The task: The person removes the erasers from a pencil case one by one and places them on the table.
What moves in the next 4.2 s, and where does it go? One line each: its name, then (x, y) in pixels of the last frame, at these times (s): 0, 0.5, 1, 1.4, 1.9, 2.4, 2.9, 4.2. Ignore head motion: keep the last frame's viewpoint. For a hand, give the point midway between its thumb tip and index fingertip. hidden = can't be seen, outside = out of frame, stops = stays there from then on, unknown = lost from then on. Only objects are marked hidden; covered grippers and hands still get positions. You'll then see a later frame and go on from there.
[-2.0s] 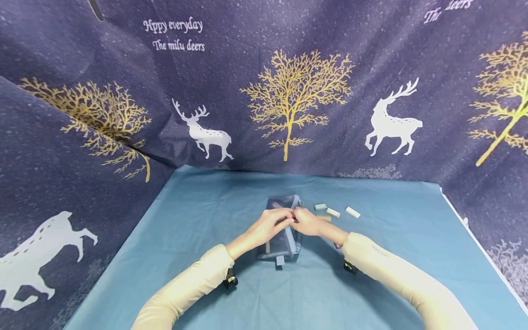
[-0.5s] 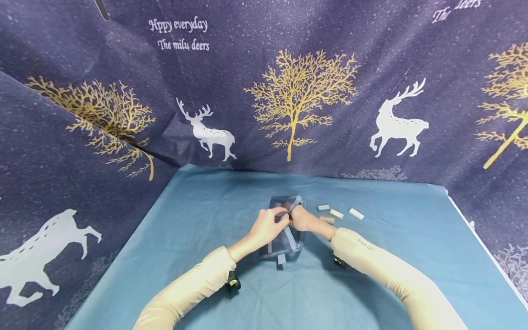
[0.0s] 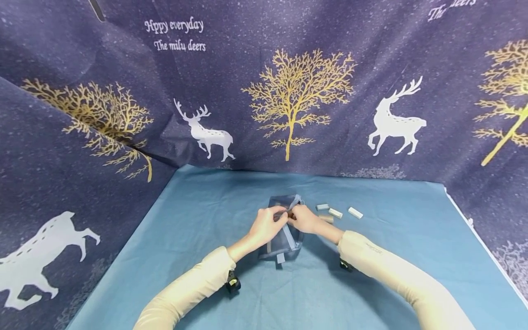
pale pink and white eraser: hidden (290, 222) (293, 221) (295, 222) (298, 223) (302, 224) (303, 227) (311, 239)
right hand: (286, 222) (291, 223) (295, 222) (298, 222) (301, 223) (305, 223) (307, 226) (315, 238)

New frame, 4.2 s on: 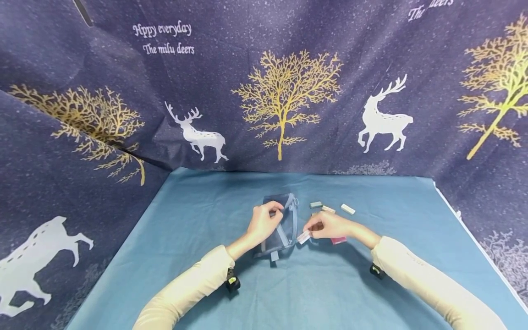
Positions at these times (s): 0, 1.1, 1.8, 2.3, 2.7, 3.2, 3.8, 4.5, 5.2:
pale pink and white eraser: (304, 237) (310, 248) stops
right hand: (307, 235) (313, 246) (308, 237) (301, 228) (295, 224) (287, 224) (286, 227) (281, 226) unknown

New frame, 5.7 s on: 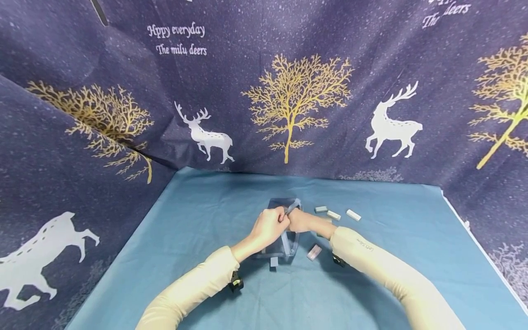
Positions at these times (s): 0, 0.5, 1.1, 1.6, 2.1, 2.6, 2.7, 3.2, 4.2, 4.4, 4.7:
small pale green eraser: hidden hidden (289, 229) (292, 229) (296, 230) (302, 229) (303, 228) (309, 226) (324, 218) (327, 218) (331, 220)
right hand: (286, 229) (288, 231) (289, 232) (290, 233) (294, 233) (301, 233) (303, 233) (310, 230) (321, 220) (324, 221) (329, 223)

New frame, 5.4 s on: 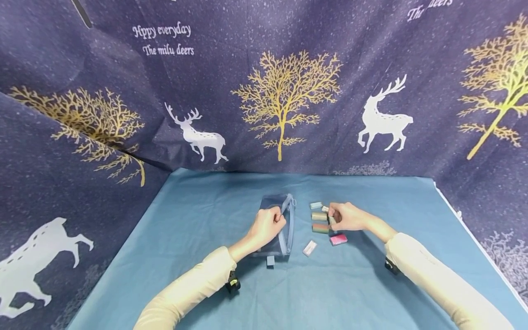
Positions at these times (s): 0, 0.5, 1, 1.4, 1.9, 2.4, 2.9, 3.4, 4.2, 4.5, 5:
right hand: (331, 224) (334, 227) (331, 226) (330, 219) (316, 221) (298, 225) (288, 229) (284, 235) (276, 236) unknown

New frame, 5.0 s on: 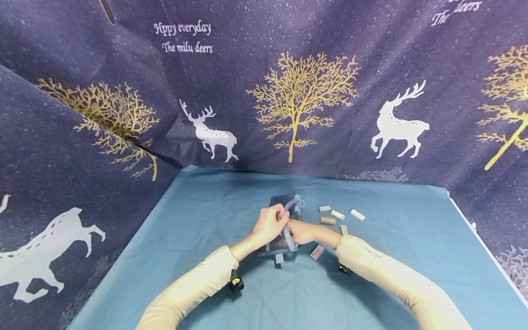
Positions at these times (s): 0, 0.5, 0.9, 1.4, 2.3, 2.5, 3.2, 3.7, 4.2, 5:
white eraser: hidden hidden hidden (282, 240) (295, 232) (295, 231) (302, 226) (310, 221) (314, 219) (323, 207)
right hand: (282, 240) (281, 241) (284, 239) (288, 237) (294, 229) (294, 229) (303, 228) (311, 224) (315, 222) (324, 209)

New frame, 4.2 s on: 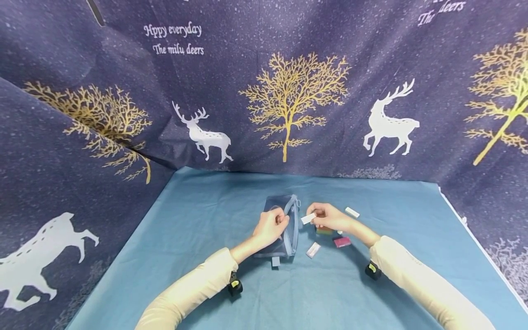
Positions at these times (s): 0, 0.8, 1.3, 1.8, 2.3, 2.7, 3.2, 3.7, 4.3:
white eraser: (309, 218) (318, 205) (324, 202) (329, 199) stops
right hand: (310, 220) (319, 207) (325, 204) (332, 201) (335, 196) (334, 197) (335, 200) (335, 201) (342, 200)

